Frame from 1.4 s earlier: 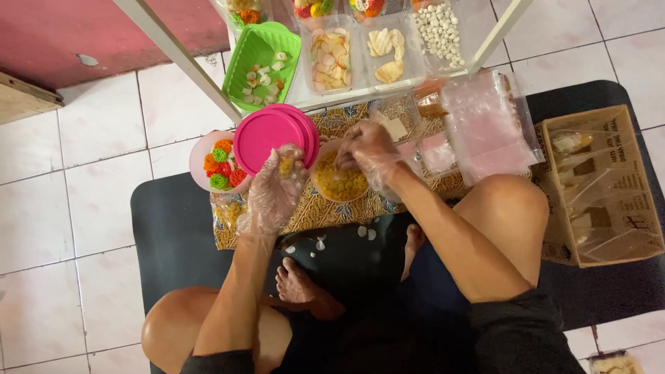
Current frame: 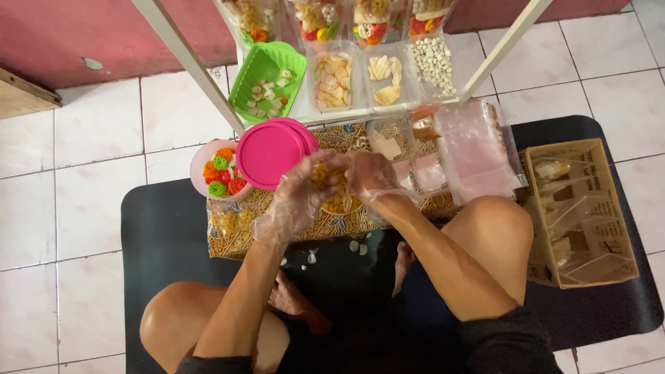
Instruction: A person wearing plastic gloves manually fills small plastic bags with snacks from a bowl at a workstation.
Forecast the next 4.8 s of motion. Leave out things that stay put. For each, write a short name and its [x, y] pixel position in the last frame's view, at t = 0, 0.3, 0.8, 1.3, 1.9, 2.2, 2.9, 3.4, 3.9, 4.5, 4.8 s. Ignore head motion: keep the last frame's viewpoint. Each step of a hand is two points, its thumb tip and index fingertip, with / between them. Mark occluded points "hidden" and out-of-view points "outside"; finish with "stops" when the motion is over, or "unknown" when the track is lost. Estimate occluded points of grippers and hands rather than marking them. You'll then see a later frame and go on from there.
small clear plastic bag of yellow snacks: [320, 172] [330, 154] [339, 143] [330, 132] [333, 138] [332, 149] [330, 150] [334, 152] [336, 153] [335, 156] [338, 160]
left hand: [305, 152]/[332, 150] [335, 162]/[333, 140] [354, 154]/[344, 133] [327, 149]/[328, 141] [337, 131]/[327, 118] [325, 140]/[329, 135] [321, 137]/[318, 128] [328, 138]/[314, 118] [332, 138]/[316, 117] [332, 144]/[318, 119] [333, 150]/[325, 132]
right hand: [346, 164]/[341, 167] [367, 130]/[362, 125] [350, 138]/[353, 136] [339, 133]/[344, 118] [341, 130]/[340, 123] [336, 135]/[334, 125] [341, 131]/[344, 121] [341, 131]/[343, 122] [342, 131]/[346, 120] [341, 136]/[345, 125] [339, 140]/[343, 126]

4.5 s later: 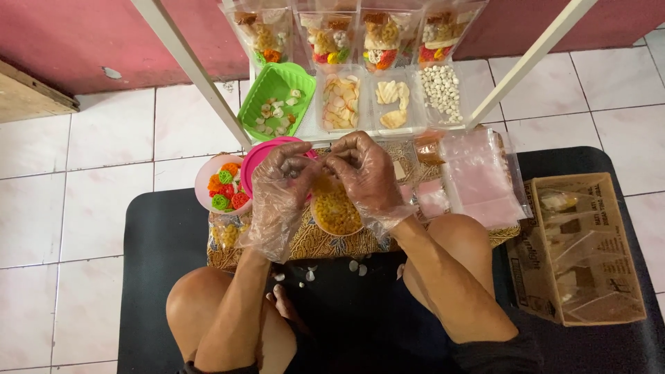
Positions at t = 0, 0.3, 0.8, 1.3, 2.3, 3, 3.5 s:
small clear plastic bag of yellow snacks: [324, 180] [326, 184] [316, 189] [274, 210] [255, 220] [250, 217] [250, 214]
left hand: [321, 167]/[309, 142] [322, 174]/[315, 155] [307, 176]/[294, 150] [264, 191]/[248, 171] [261, 212]/[255, 208] [234, 222]/[229, 218] [237, 222]/[225, 210]
right hand: [331, 160]/[335, 150] [329, 163]/[334, 151] [318, 169]/[325, 154] [288, 185]/[289, 174] [293, 232]/[293, 229] [261, 238]/[252, 220] [267, 243]/[257, 221]

